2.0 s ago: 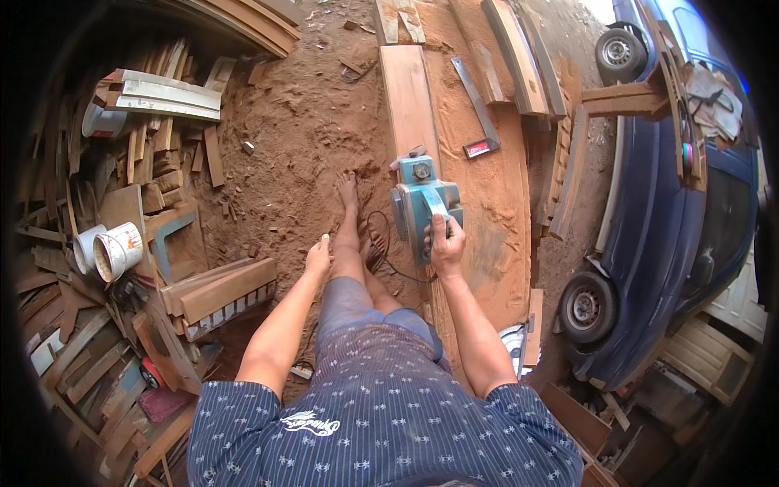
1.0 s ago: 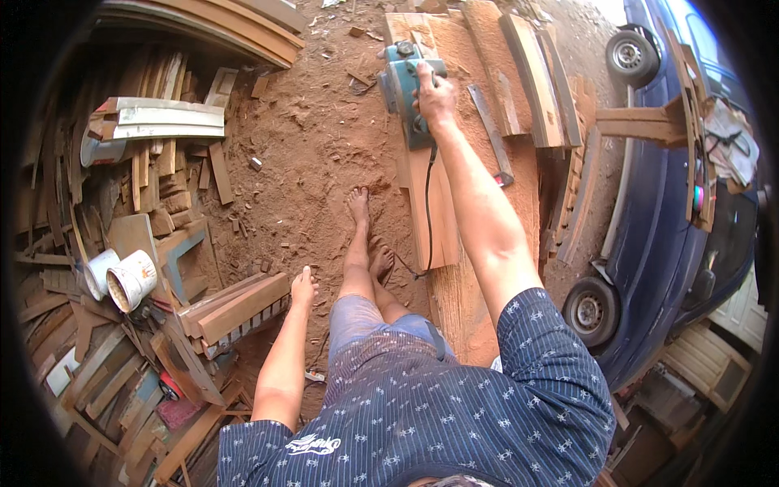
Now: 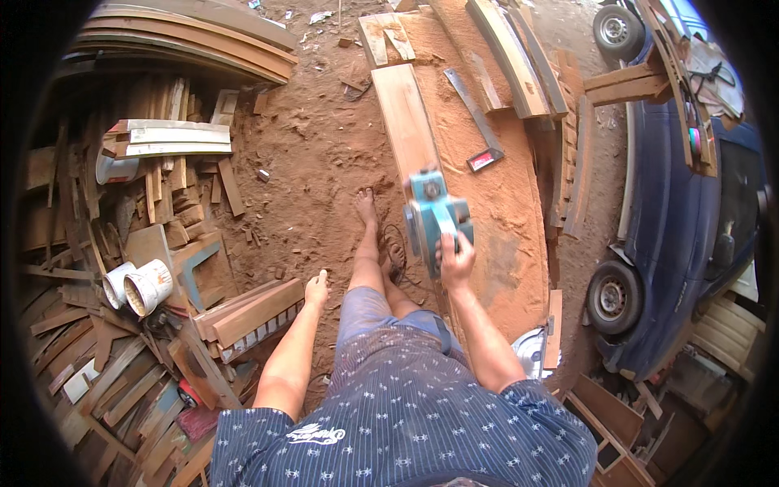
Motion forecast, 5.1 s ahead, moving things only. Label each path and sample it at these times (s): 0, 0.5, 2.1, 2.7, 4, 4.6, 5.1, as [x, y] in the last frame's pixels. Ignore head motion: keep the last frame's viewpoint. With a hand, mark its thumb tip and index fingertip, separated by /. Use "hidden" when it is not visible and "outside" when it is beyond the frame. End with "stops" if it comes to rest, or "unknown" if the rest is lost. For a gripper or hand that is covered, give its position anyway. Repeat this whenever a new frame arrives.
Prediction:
teal electric planer: [436, 219] [395, 59] [524, 283] [548, 240] stops
pale wooden plank: [411, 144] [411, 144] [409, 156] [400, 94] [443, 37] [421, 44] [400, 51]
metal try square with red label: [475, 118] [475, 118] [475, 118] [474, 119] [400, 20] [377, 37] [388, 61]
left hand: [324, 269]/[325, 278] [309, 263]/[314, 272] [403, 227]/[389, 227] [328, 170]/[311, 139] [437, 89]/[409, 53] [397, 110]/[365, 73] [373, 117]/[346, 78]
right hand: [446, 233]/[441, 237] [401, 45]/[405, 67] [526, 280]/[518, 279] [470, 158]/[492, 166] [436, 105]/[428, 102] [417, 113]/[415, 112] [412, 119]/[410, 120]

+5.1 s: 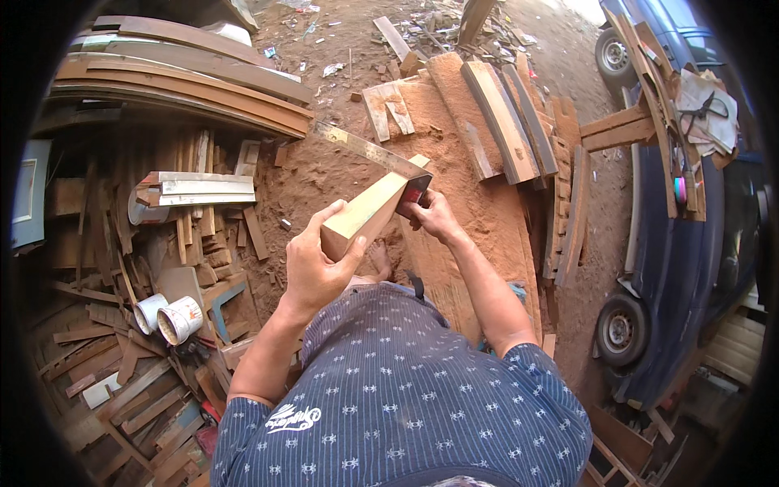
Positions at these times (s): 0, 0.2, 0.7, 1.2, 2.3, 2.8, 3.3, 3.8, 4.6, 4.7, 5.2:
pale wooden plank: [370, 209] [369, 208] [372, 201] [363, 193] [367, 206] [359, 201] [359, 200] [380, 213] [430, 243] stops
metal try square with red label: [382, 157] [381, 156] [410, 151] [400, 144] [407, 141] [405, 143] [402, 144] [394, 151] [402, 241] [404, 247] [525, 208]
left hand: [362, 240]/[341, 205] [363, 240]/[342, 202] [352, 230]/[334, 196] [337, 220]/[321, 186] [361, 250]/[342, 210] [352, 241]/[333, 200] [356, 243]/[336, 201] [385, 247]/[349, 218] [447, 260]/[419, 239] [448, 262]/[420, 240] [446, 268]/[422, 232]
right hand: [406, 204]/[405, 202] [405, 204]/[405, 203] [415, 191]/[414, 190] [417, 183]/[419, 184] [427, 181]/[428, 183] [426, 179]/[428, 181] [426, 180]/[428, 182] [420, 192]/[423, 195] [453, 286]/[446, 274] [454, 287]/[448, 275] [525, 252]/[522, 252]

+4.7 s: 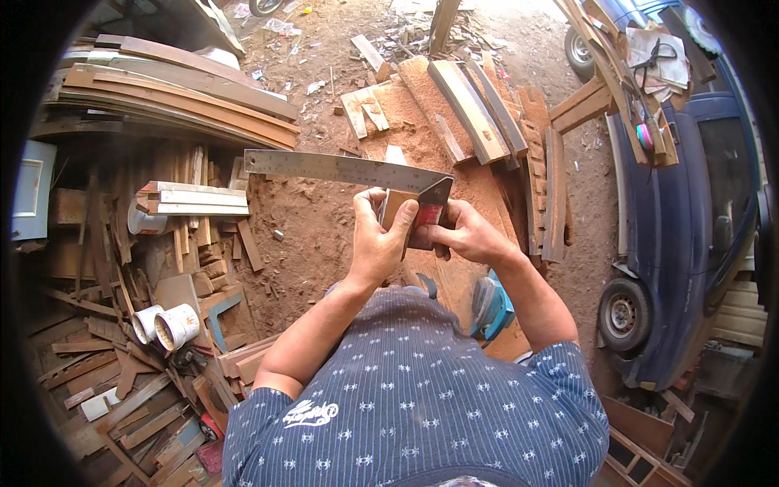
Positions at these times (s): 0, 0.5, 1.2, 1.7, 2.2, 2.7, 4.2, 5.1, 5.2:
pale wooden plank: [397, 195] [398, 194] [402, 194] [399, 219] [385, 233] [389, 237] [395, 251] stops
metal try square with red label: [363, 173] [481, 153] [477, 186] [470, 197] [453, 255] [461, 258] [475, 247] [458, 262] [458, 262]
left hand: [412, 204]/[388, 193] [412, 211]/[390, 189] [412, 204]/[392, 185] [421, 264]/[387, 222] [404, 298]/[372, 260] [408, 298]/[380, 262] [364, 302]/[384, 295] [364, 304]/[380, 301] [364, 304]/[380, 300]
right hand: [422, 229]/[417, 223] [497, 211]/[495, 213] [491, 236]/[491, 238] [494, 249]/[492, 252] [514, 288]/[508, 292] [522, 286]/[517, 290] [512, 296]/[502, 293] [497, 297]/[493, 300] [497, 296]/[494, 299]

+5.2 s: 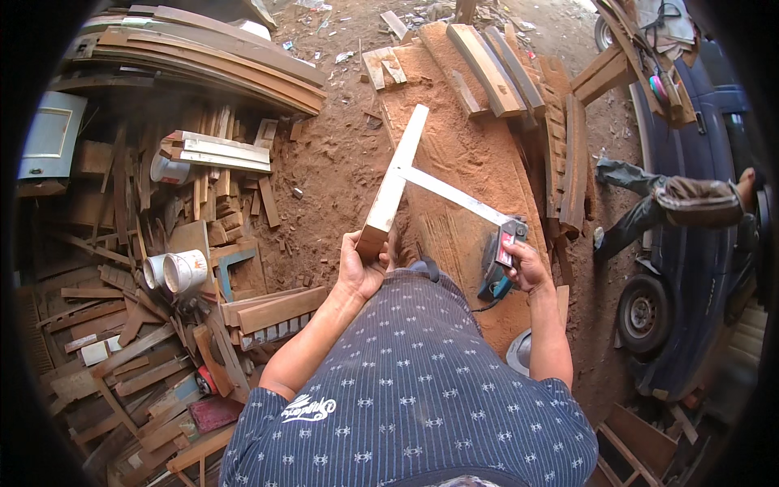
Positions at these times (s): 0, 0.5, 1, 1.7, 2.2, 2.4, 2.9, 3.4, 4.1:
pale wooden plank: [393, 180] [393, 179] [394, 178] [404, 198] [429, 177] [426, 173] [412, 159] [392, 140] [393, 122]
metal try square with red label: [465, 201] [464, 198] [465, 198] [470, 163] [400, 149] [397, 148] [440, 124] [425, 125] [449, 127]
left hand: [360, 230]/[377, 227] [359, 229]/[379, 227] [360, 229]/[378, 224] [380, 219]/[363, 181] [423, 205]/[401, 176] [418, 200]/[397, 171] [394, 182]/[375, 156] [375, 152]/[356, 129] [364, 136]/[348, 119]
right hand: [506, 242]/[503, 245] [506, 240]/[503, 244] [504, 240]/[501, 243] [487, 221]/[487, 222] [434, 211]/[429, 208] [429, 209]/[425, 206] [455, 174]/[454, 174] [443, 162]/[445, 166] [463, 159]/[464, 163]

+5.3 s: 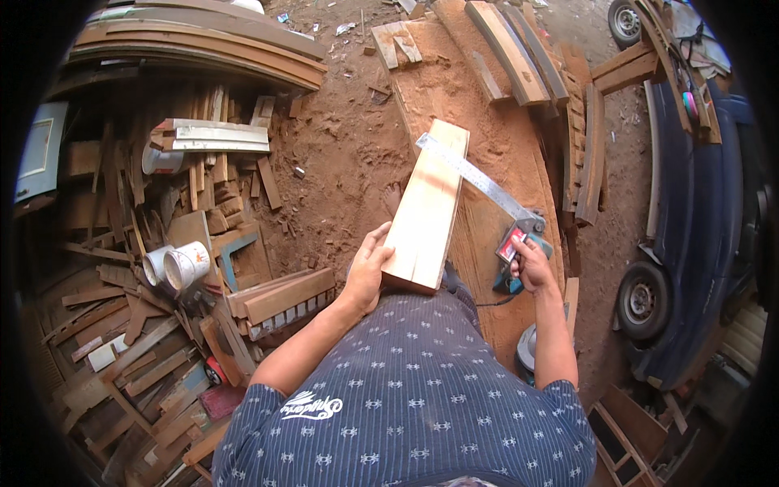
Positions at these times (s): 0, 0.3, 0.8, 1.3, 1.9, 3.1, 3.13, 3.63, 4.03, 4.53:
pale wooden plank: [427, 205] [439, 215] [443, 222] [441, 223] [441, 223] [511, 196] [511, 197] [510, 195] [507, 201] [451, 264]
metal try square with red label: [482, 183] [485, 251] [487, 258] [482, 257] [518, 178] [507, 175] stops
left hand: [389, 249]/[388, 226] [405, 263]/[403, 248] [411, 273]/[412, 254] [408, 273]/[410, 253] [419, 272]/[404, 242] [533, 233]/[512, 192] [534, 233]/[513, 192] [535, 238]/[507, 191] [529, 245]/[502, 194] [422, 314]/[469, 298]
right hand: [514, 237]/[511, 243] [530, 291]/[524, 295] [534, 288]/[531, 295] [528, 289]/[523, 293] [519, 218]/[508, 217] [520, 199]/[488, 187] [520, 199]/[488, 188] [511, 196]/[487, 186] [514, 200]/[479, 189] [469, 238]/[475, 210]

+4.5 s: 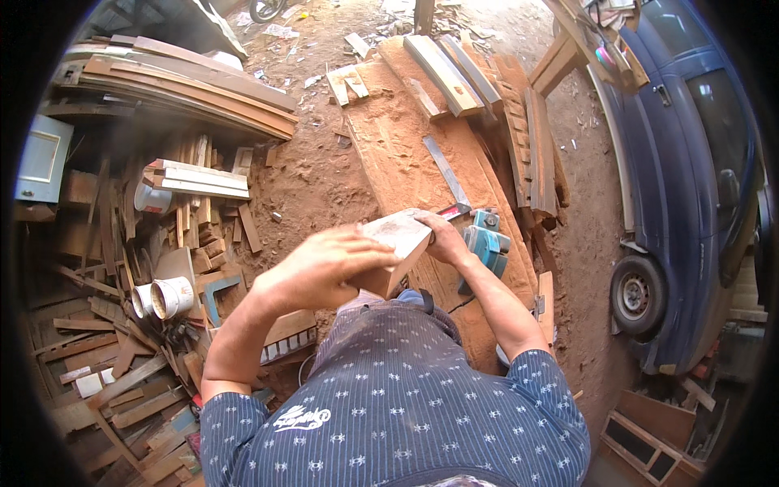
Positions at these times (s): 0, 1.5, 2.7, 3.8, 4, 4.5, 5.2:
pale wooden plank: [392, 247] [391, 144] [377, 150] [387, 175] [388, 160] [383, 152] [359, 169]
metal try square with red label: [448, 175] [448, 175] [448, 175] [448, 175] [442, 173] [441, 171] [397, 124]
left hand: [352, 275]/[391, 250] [379, 152]/[414, 146] [400, 203]/[374, 183] [414, 219]/[377, 181] [415, 188]/[374, 155] [408, 174]/[377, 143] [372, 209]/[345, 174]
right hand: [418, 236]/[419, 208] [381, 173]/[407, 142] [403, 188]/[380, 195] [443, 211]/[456, 214] [439, 210]/[454, 209] [441, 208]/[465, 209] [429, 177]/[432, 176]

